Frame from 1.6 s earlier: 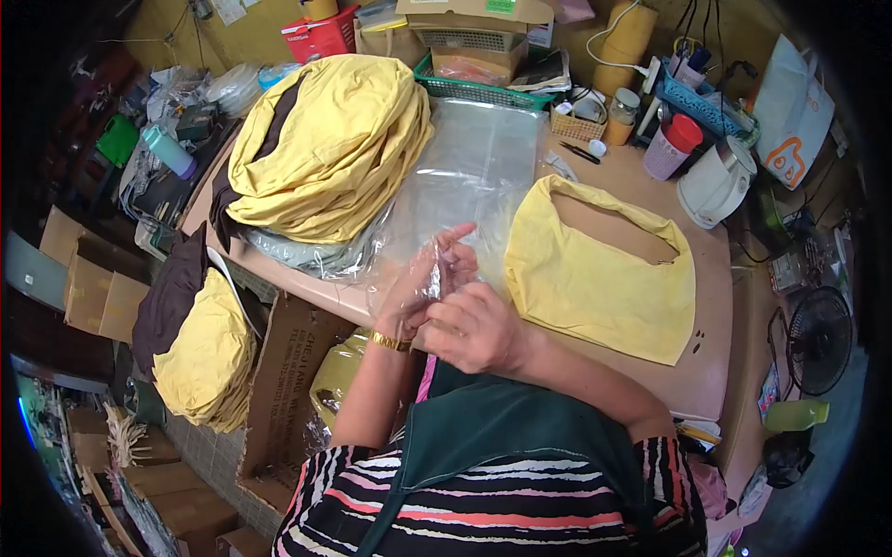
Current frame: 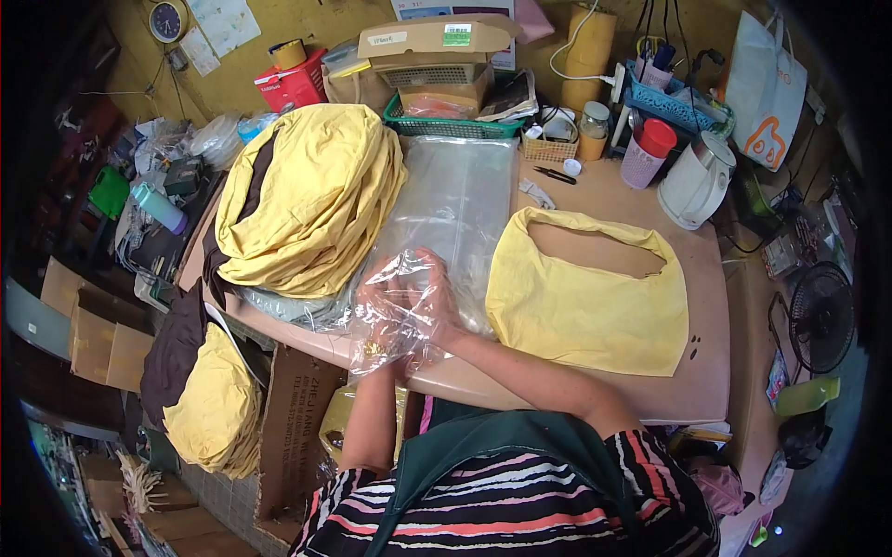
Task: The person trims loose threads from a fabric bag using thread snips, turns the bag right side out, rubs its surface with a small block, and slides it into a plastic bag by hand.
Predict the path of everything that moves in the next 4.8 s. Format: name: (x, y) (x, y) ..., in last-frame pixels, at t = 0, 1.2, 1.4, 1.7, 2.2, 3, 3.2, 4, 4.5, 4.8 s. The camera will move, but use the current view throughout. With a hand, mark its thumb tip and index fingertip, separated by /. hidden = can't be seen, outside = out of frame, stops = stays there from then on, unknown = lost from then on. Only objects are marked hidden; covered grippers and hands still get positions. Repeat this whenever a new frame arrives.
clear plastic bag: (432, 251) (440, 255) (428, 270) (424, 297) (295, 443) (543, 355) (569, 359) (536, 364) (529, 365) (526, 363)
left hand: (388, 271)/(393, 259) (399, 331)/(399, 317) (400, 341)/(409, 331) (390, 372)/(401, 363) (134, 389)/(118, 374) (541, 319)/(529, 303) (567, 337)/(563, 319) (559, 337)/(548, 296) (565, 327)/(559, 290) (564, 325)/(559, 321)
right hand: (405, 284)/(423, 243) (390, 296)/(398, 260) (390, 346)/(380, 325) (402, 325)/(397, 309) (410, 413)/(383, 390) (653, 308)/(655, 303) (591, 310)/(600, 290) (580, 343)/(593, 314) (572, 340)/(568, 335) (571, 336)/(567, 331)

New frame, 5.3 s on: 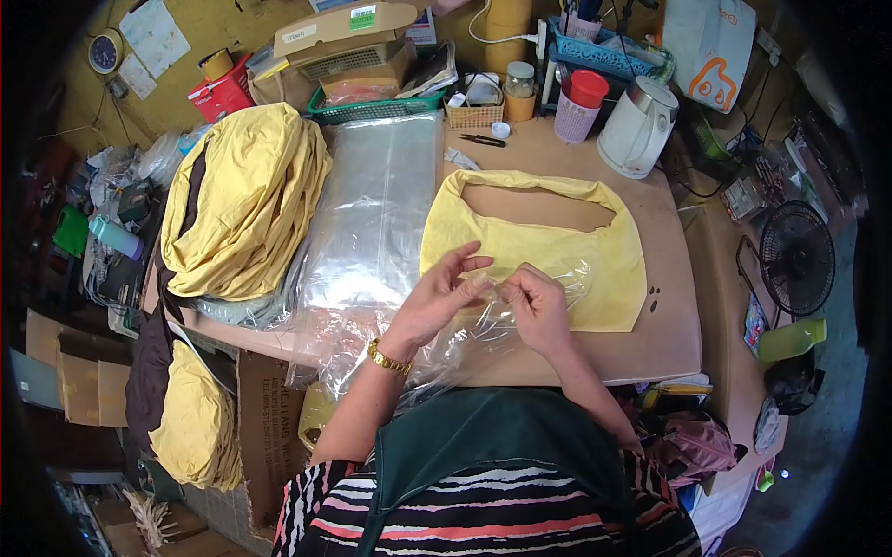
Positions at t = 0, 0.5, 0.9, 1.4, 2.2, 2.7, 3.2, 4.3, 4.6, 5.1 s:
clear plastic bag: (453, 334) (460, 335) (462, 339) (447, 350) (484, 311) (456, 322) (448, 352) (464, 295) (503, 314) (520, 301)
left hand: (482, 273)/(489, 266) (494, 288)/(486, 299) (460, 269)/(458, 297) (413, 224)/(409, 243) (342, 217)/(361, 226) (364, 232)/(381, 234) (373, 224)/(393, 248) (370, 249)/(376, 260) (394, 300)/(409, 301) (394, 298)/(413, 292)
right hand: (502, 285)/(507, 291) (510, 274)/(514, 278) (499, 299)/(508, 299) (529, 388)/(533, 372) (661, 260)/(651, 254) (613, 302)/(597, 308) (588, 335)/(575, 339) (608, 308)/(584, 304) (640, 278)/(622, 277) (659, 283)/(641, 286)

